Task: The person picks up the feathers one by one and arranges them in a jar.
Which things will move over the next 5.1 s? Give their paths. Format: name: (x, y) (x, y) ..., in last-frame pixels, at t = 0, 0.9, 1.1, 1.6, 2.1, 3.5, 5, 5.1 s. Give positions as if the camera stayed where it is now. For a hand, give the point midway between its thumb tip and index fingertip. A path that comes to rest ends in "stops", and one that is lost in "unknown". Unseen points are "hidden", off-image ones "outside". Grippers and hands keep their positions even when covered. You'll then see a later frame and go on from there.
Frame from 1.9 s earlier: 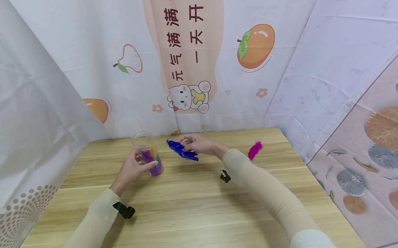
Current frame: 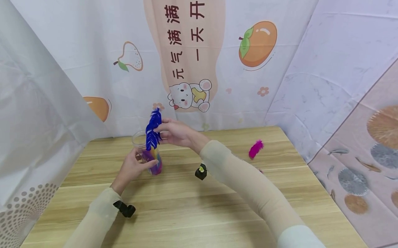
blue feather: (153, 130) (143, 122) (141, 124) (139, 126) (138, 127) (134, 129) (150, 158) (150, 158)
right hand: (149, 127) (139, 119) (137, 122) (135, 123) (135, 125) (132, 129) (132, 125) (133, 124)

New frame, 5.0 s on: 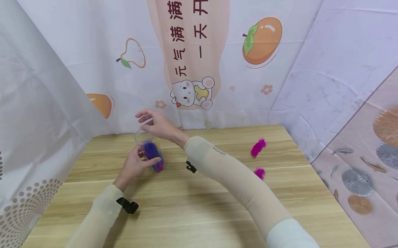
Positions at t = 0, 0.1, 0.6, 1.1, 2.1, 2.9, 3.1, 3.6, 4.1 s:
right hand: (134, 122) (135, 122) (172, 136) (235, 135) (259, 146) (260, 150) stops

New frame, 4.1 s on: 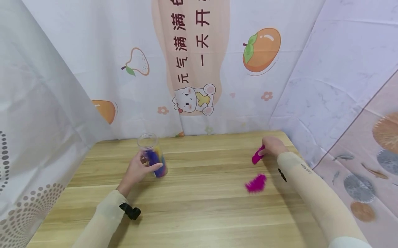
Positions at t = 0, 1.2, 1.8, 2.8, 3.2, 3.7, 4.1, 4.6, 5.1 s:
magenta feather: (258, 155) (231, 149) (213, 141) (197, 143) (190, 142) (181, 140) (173, 138) (162, 131) (150, 124)
right hand: (263, 153) (230, 145) (213, 138) (192, 139) (185, 139) (176, 136) (168, 134) (158, 127) (147, 118)

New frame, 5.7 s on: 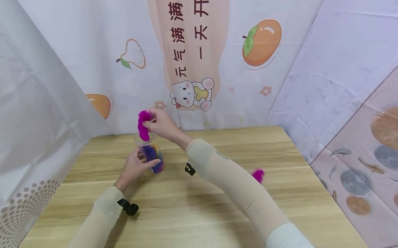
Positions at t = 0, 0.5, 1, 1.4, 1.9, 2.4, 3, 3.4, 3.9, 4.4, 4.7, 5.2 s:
magenta feather: (143, 125) (143, 126) (144, 136) (151, 157) stops
right hand: (138, 120) (137, 121) (136, 124) (136, 121) (161, 125) (207, 155) (254, 174) (259, 183) (256, 181) (256, 184) (255, 183) (249, 179)

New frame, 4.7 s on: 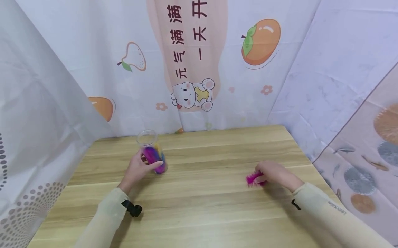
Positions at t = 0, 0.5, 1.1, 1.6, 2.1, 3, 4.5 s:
fluffy magenta feather: (256, 178) (247, 176) (229, 166) (211, 159) (198, 152) (189, 145) (159, 133)
right hand: (257, 183) (251, 178) (228, 169) (211, 161) (200, 157) (185, 146) (154, 137)

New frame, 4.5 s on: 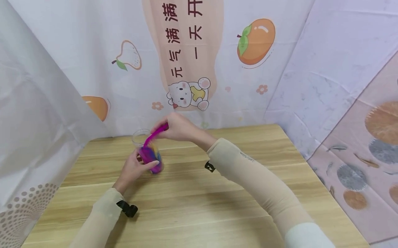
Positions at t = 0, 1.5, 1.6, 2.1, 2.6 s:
fluffy magenta feather: (155, 133) (141, 135) (141, 135) (145, 150) (145, 150)
right hand: (150, 137) (140, 138) (139, 137) (134, 129) (137, 126)

